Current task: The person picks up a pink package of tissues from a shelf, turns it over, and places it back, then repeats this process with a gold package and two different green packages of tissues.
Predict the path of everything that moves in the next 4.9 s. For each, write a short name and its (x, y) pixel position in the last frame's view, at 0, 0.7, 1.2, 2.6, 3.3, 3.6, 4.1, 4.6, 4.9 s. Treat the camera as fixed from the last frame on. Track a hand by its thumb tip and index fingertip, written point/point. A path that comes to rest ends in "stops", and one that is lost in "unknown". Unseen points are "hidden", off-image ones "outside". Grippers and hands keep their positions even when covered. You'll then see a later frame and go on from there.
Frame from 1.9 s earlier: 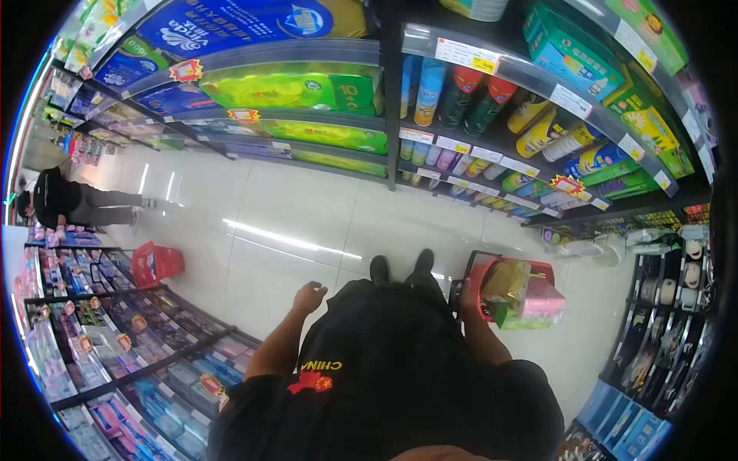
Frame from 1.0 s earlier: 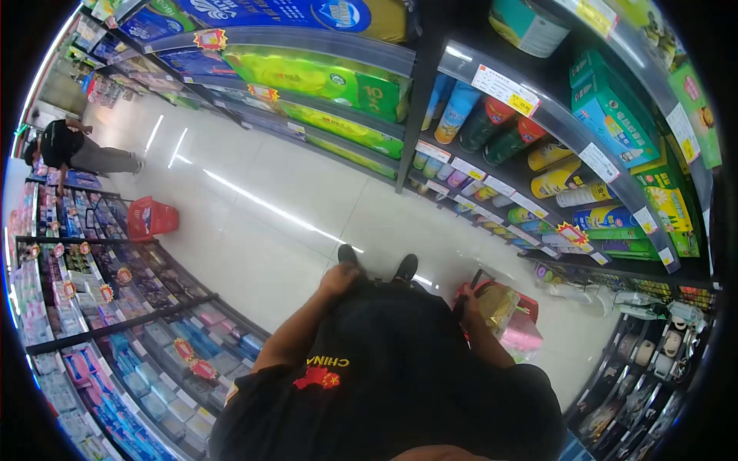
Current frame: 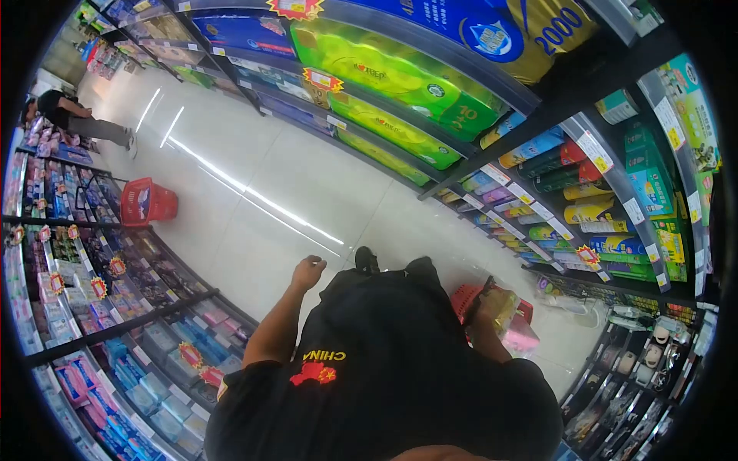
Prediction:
red wheeled shopping basket: (490, 313) (498, 282) (482, 252) (381, 198) (350, 161) (320, 153) (280, 148) (261, 122) (256, 111)
gold tissue package: (498, 308) (493, 279) (490, 256) (386, 200) hidden hidden hidden hidden hidden
left hand: (324, 262)/(319, 261) (309, 242)/(305, 245) (312, 172)/(308, 176) (216, 203)/(218, 210) (201, 139)/(204, 144) (182, 137)/(183, 143) (165, 139)/(168, 147) (160, 135)/(162, 142) (159, 113)/(161, 120)
right hand: (482, 294)/(476, 300) (450, 256)/(445, 261) (445, 232)/(442, 236) (345, 182)/(346, 189) (329, 159)/(336, 162) (303, 147)/(309, 152) (257, 124)/(261, 130) (245, 112)/(247, 118) (242, 107)/(243, 114)

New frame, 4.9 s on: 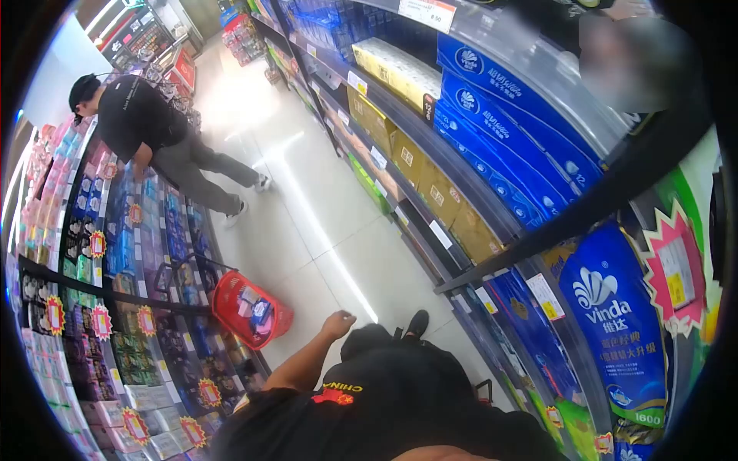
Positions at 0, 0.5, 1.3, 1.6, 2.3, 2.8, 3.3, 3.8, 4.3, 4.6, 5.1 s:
red wheeled shopping basket: (483, 394) (475, 385) (446, 368) (439, 345) (419, 313) (386, 291) (370, 254) (370, 262) (353, 231) (351, 235) (354, 240)
pink tissue package: hidden hidden hidden hidden (425, 317) (387, 303) (362, 255) (363, 265) (340, 222) (341, 228) (344, 236)
gold tissue package: hidden hidden (436, 359) (432, 334) (408, 284) (378, 256) (359, 212) (356, 224) (338, 186) (340, 192) (345, 201)
left hand: (355, 317)/(350, 317) (338, 286)/(336, 289) (296, 268)/(295, 273) (293, 241)/(292, 246) (310, 178)/(310, 182) (281, 151)/(279, 155) (296, 144)/(298, 147) (288, 117)/(289, 122) (302, 96)/(307, 98) (307, 70)/(313, 69) (304, 65)/(308, 63)
right hand: (466, 371)/(462, 375) (458, 362)/(451, 366) (411, 325)/(403, 330) (408, 302)/(403, 308) (394, 258)/(389, 263) (363, 241)/(360, 244) (353, 192)/(347, 196) (347, 203)/(344, 206) (326, 169)/(320, 173) (319, 172)/(311, 174) (318, 178)/(309, 179)

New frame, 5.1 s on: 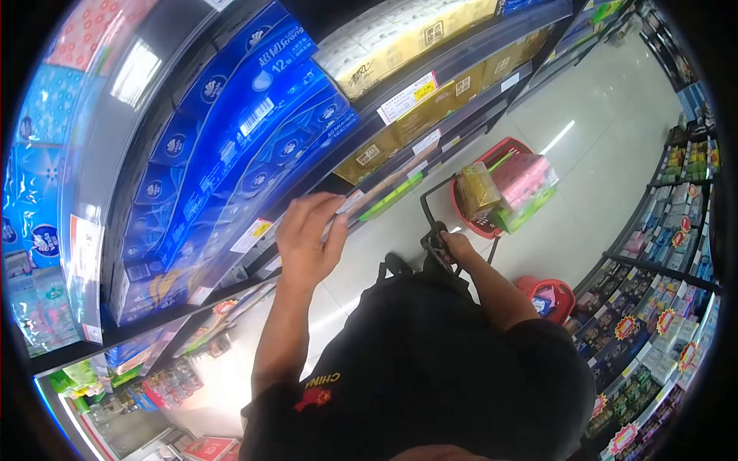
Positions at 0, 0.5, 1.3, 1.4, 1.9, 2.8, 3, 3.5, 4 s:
gold tissue package: (479, 188) (479, 188) (479, 190) (478, 193) (477, 206) (469, 206) (468, 206) (471, 204) (475, 203)
left hand: (341, 214)/(340, 201) (433, 129)/(439, 97) (438, 97)/(438, 64) (439, 98)/(438, 65) (437, 100)/(439, 67) (434, 91)/(434, 60) (434, 90)/(435, 59) (429, 92)/(429, 61) (421, 92)/(417, 71)
right hand: (443, 231)/(442, 246) (446, 234)/(444, 246) (449, 235)/(447, 247) (450, 237)/(449, 248) (453, 262)/(452, 271) (488, 202)/(495, 200) (484, 204)/(487, 204) (478, 205)/(476, 208) (476, 215)/(482, 212)

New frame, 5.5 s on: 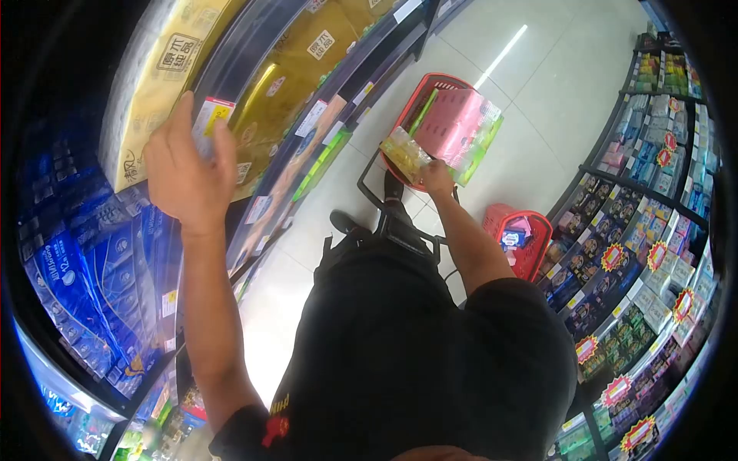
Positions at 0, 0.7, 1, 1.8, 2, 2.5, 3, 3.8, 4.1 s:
pink tissue package: (455, 124) (450, 124) (451, 121) (323, 210) (282, 231) (243, 265) (248, 303) (208, 325) (195, 324)
left hand: (215, 120)/(192, 91) (219, 115)/(193, 89) (217, 116)/(192, 90) (288, 259)/(249, 225) (281, 270)/(248, 238) (282, 286)/(277, 272) (242, 292)/(255, 276) (201, 331)/(200, 318) (198, 341)/(195, 326)
right hand: (423, 166)/(433, 165) (465, 131)/(464, 135) (464, 120)/(461, 127) (398, 168)/(370, 176) (337, 189)/(308, 205) (243, 271)/(232, 276) (228, 383)/(222, 360) (226, 373)/(226, 369) (202, 363)/(198, 354)

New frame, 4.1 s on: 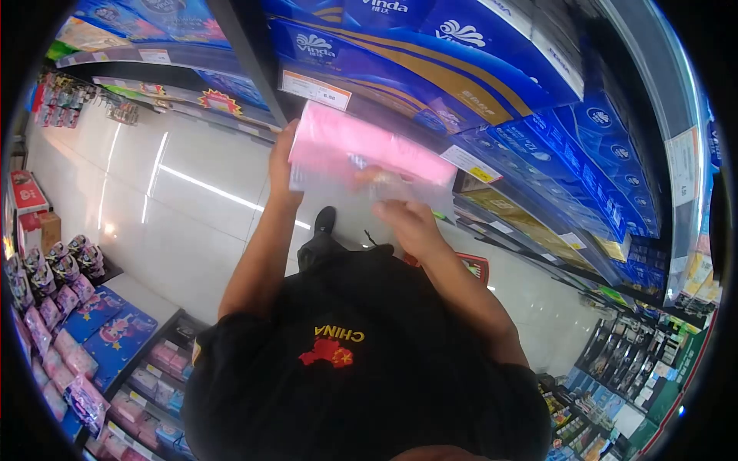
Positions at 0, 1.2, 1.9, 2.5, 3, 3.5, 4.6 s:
red wheeled shopping basket: (468, 271) (468, 271) (468, 271) (468, 271) (468, 271) (468, 271) (472, 289)
pink tissue package: (371, 156) (365, 153) (355, 146) (370, 143) (379, 143) (388, 145) (386, 141)
left hand: (287, 133)/(305, 123) (297, 151)/(292, 142) (295, 129)/(291, 121) (318, 114)/(314, 94) (335, 124)/(315, 92) (346, 135)/(323, 114) (574, 272)/(588, 270)
right hand: (376, 207)/(359, 181) (431, 199)/(440, 170) (422, 195)/(432, 163) (442, 150)/(432, 148) (435, 155)/(425, 150) (421, 190)/(423, 172) (434, 296)/(425, 299)

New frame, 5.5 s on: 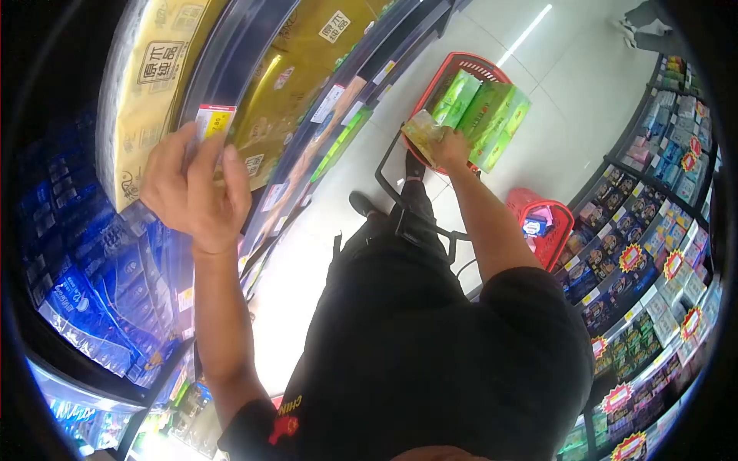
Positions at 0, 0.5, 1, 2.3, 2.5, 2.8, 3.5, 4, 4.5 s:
gold tissue package: (426, 137) (422, 137) (432, 149) (320, 223) (294, 224) (274, 215) (264, 201) (259, 200) (252, 199)
left hand: (226, 142)/(218, 133) (231, 140)/(224, 135) (224, 176)/(209, 173) (251, 260)/(268, 237) (224, 270)/(240, 249) (219, 272)/(227, 251) (214, 259)/(223, 241) (216, 244)/(221, 225) (193, 244)/(199, 229)
right hand: (436, 139)/(447, 130) (426, 143)/(432, 147) (445, 164)/(445, 162) (302, 338)/(304, 335) (288, 332)/(292, 327) (263, 315)/(268, 310) (234, 293)/(241, 292) (209, 295)/(224, 293) (219, 286)/(218, 280)

